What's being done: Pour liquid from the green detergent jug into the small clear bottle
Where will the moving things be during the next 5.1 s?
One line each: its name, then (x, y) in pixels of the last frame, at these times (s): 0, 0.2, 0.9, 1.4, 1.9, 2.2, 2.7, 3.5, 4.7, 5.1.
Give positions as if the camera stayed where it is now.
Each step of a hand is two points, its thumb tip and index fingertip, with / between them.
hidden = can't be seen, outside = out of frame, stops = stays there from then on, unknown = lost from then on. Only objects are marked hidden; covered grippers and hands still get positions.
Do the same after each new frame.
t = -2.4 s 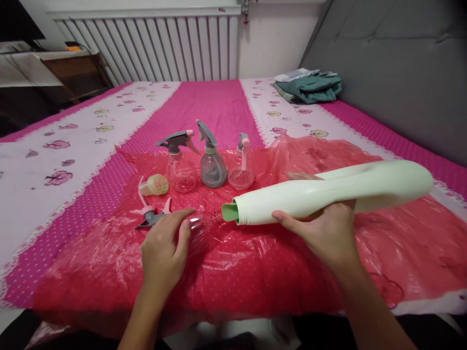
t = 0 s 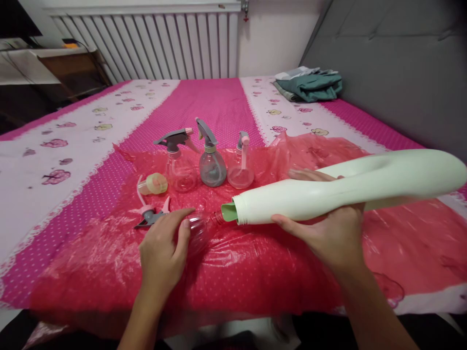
pale green detergent jug: (341, 189) (341, 189) (343, 188) (344, 188) (332, 191) (324, 192) (321, 191) stops
right hand: (272, 209)/(294, 177) (271, 210)/(294, 177) (271, 210)/(293, 177) (271, 210)/(293, 177) (273, 206)/(290, 178) (273, 205)/(291, 184) (272, 203)/(291, 185) stops

